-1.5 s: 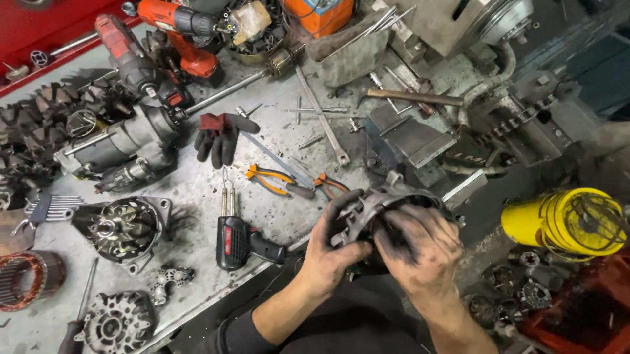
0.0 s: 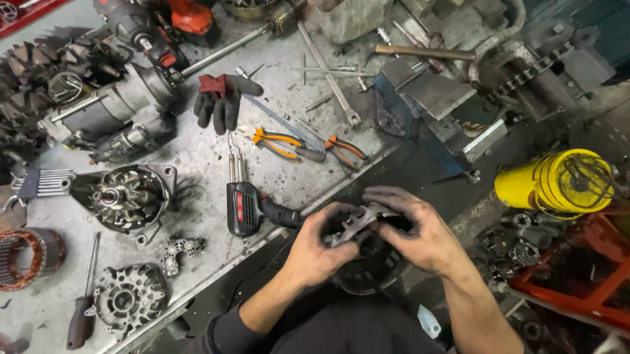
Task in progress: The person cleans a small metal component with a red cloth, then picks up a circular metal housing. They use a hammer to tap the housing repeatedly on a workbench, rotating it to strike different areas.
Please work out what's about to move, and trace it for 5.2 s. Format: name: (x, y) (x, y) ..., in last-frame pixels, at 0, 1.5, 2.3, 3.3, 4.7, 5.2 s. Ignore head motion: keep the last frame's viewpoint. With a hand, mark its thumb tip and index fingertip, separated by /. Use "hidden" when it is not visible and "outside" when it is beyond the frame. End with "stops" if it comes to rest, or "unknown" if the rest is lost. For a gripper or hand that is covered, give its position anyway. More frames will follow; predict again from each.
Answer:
circular metal alternator housing: (368, 241) (373, 247) (375, 188) (397, 233) (470, 232) (462, 215)
left hand: (354, 250)/(358, 214) (363, 223)/(362, 210) (346, 172)/(344, 153) (368, 212)/(376, 206) (436, 223)/(434, 188) (435, 203)/(434, 176)
right hand: (378, 232)/(366, 198) (440, 115)/(446, 99) (440, 95)/(445, 76) (502, 259)/(503, 255) (527, 222)/(512, 192) (483, 196)/(480, 175)

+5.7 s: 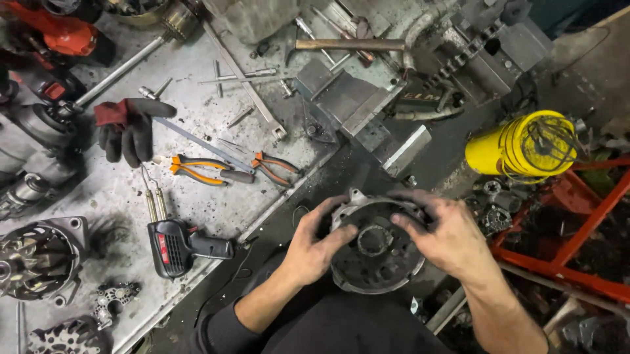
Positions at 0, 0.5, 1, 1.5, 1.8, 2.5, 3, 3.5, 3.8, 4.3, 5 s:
circular metal alternator housing: (376, 243) (336, 222) (355, 213) (351, 207) (354, 205) (352, 209) (359, 207) (362, 203) stops
wooden-handled hammer: (345, 44) (365, 61) (362, 63) (499, 124) (478, 213) (449, 230) (446, 219) (447, 233) (439, 233) (423, 234) (426, 233)
left hand: (354, 231)/(352, 204) (298, 221)/(292, 195) (323, 194)/(322, 180) (324, 184)/(325, 180) (326, 184)/(324, 178) (334, 198)/(322, 164) (339, 194)/(331, 155) stops
right hand: (394, 221)/(392, 192) (420, 99)/(429, 67) (398, 83)/(407, 65) (509, 179)/(479, 183) (484, 258)/(461, 257) (451, 280)/(460, 260) (451, 275)/(439, 263) (461, 280)/(473, 271) (472, 287)/(487, 270) (467, 281)/(478, 274) (470, 276)/(486, 270)

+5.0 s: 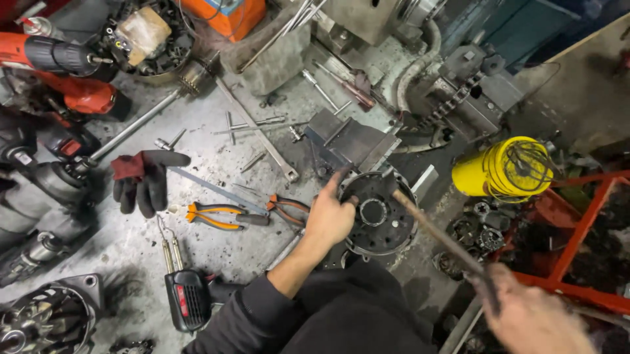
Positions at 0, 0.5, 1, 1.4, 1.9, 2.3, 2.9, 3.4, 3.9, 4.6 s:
wooden-handled hammer: (436, 234) (453, 230) (450, 236) (461, 228) (433, 237) (441, 236) (440, 235) (439, 230) (448, 231) (438, 230)
left hand: (355, 200)/(345, 166) (355, 198)/(344, 167) (356, 197)/(351, 162) (356, 195)/(346, 162) (358, 195)/(350, 163) (360, 196)/(349, 163) (359, 194)/(353, 162) (358, 193)/(350, 161) (357, 190)/(352, 157) (360, 193)/(355, 156)
right hand: (482, 281)/(497, 276) (493, 285)/(510, 276) (483, 285)/(499, 276) (486, 283)/(500, 276) (479, 286)/(493, 279) (477, 285)/(492, 275) (473, 286)/(493, 286) (476, 289)/(492, 281) (487, 287)/(503, 284) (471, 288)/(490, 285)

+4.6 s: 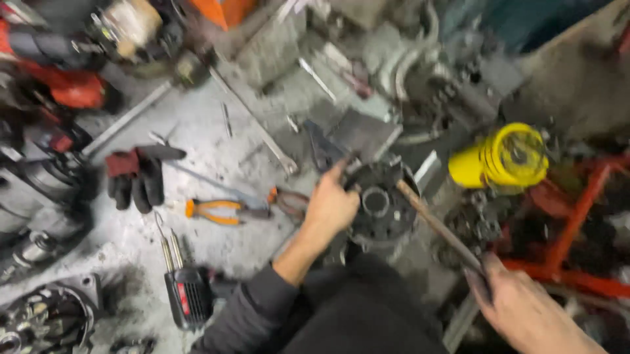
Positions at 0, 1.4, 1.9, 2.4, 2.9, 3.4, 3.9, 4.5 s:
circular metal alternator housing: (378, 204) (375, 195) (394, 220) (410, 209) (422, 236) (420, 258) (391, 261) (370, 257)
wooden-handled hammer: (437, 225) (431, 222) (463, 166) (533, 145) (517, 308) (502, 302) (559, 270) (451, 261)
left hand: (359, 190)/(353, 153) (355, 186)/(351, 151) (371, 201)/(365, 165) (380, 224)/(370, 171) (393, 256)/(398, 249) (402, 299)/(421, 241) (369, 253)/(378, 223) (346, 238)/(347, 229)
right hand: (473, 281)/(491, 277) (461, 274)/(479, 272) (447, 237)/(480, 224) (437, 207)/(454, 205) (454, 255)/(490, 257) (459, 242)/(487, 246) (444, 239)/(472, 242) (485, 305)/(493, 281)

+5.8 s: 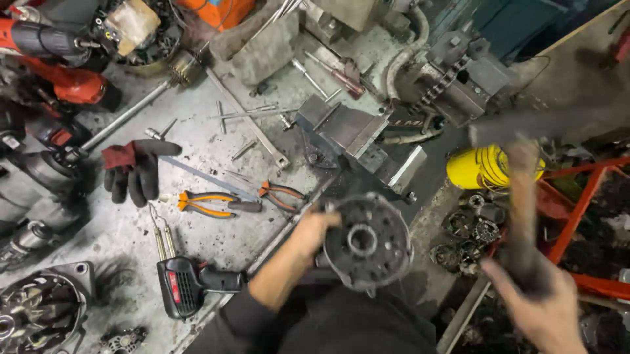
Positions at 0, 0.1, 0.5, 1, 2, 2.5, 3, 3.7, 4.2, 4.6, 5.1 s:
circular metal alternator housing: (365, 242) (365, 222) (363, 223) (364, 205) (369, 201) (369, 190) (377, 171) (379, 173) (375, 169) (379, 166) (383, 170)
wooden-handled hammer: (523, 202) (489, 180) (440, 129) (476, 135) (462, 210) (443, 235) (433, 217) (435, 213) (418, 218) (424, 213) (432, 217)
left hand: (341, 222)/(343, 207) (344, 199)/(349, 194) (362, 172)/(371, 174) (325, 194)/(337, 178) (338, 202)/(324, 166) (337, 186)/(330, 156) (345, 174)/(346, 168) (351, 168)/(336, 144) (349, 165)/(331, 138) (353, 161)/(337, 138) (356, 165)/(334, 143)
right hand: (489, 271)/(505, 266) (471, 248)/(479, 246) (404, 206)/(424, 201) (407, 193)/(429, 198) (462, 271)/(463, 262) (471, 284)/(483, 275) (437, 280)/(460, 264) (434, 277)/(451, 276) (421, 275)/(431, 278) (427, 269)/(443, 276) (434, 268)/(453, 281)

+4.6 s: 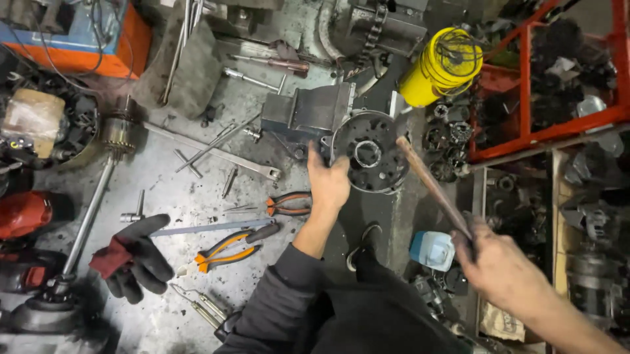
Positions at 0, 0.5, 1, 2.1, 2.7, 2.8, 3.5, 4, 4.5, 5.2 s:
circular metal alternator housing: (369, 152) (374, 153) (372, 155) (371, 149) (378, 145) (378, 144) (348, 207) (236, 349) outside outside
wooden-handled hammer: (431, 183) (440, 185) (450, 175) (437, 176) (463, 152) (439, 177) (505, 173) (374, 260) (247, 223) (232, 299)
left hand: (343, 158)/(317, 140) (346, 159)/(316, 145) (345, 159)/(314, 143) (346, 153)/(316, 137) (351, 147)/(318, 135) (353, 147)/(324, 131) (313, 222)/(303, 188) outside/(236, 348) outside outside
right hand: (455, 238)/(471, 236) (462, 235)/(484, 239) (481, 235)/(494, 234) (470, 229)/(484, 224) (479, 221)/(494, 213) (462, 228)/(477, 224) (529, 238)/(522, 241) (425, 303)/(417, 275) (288, 242)/(289, 216) outside

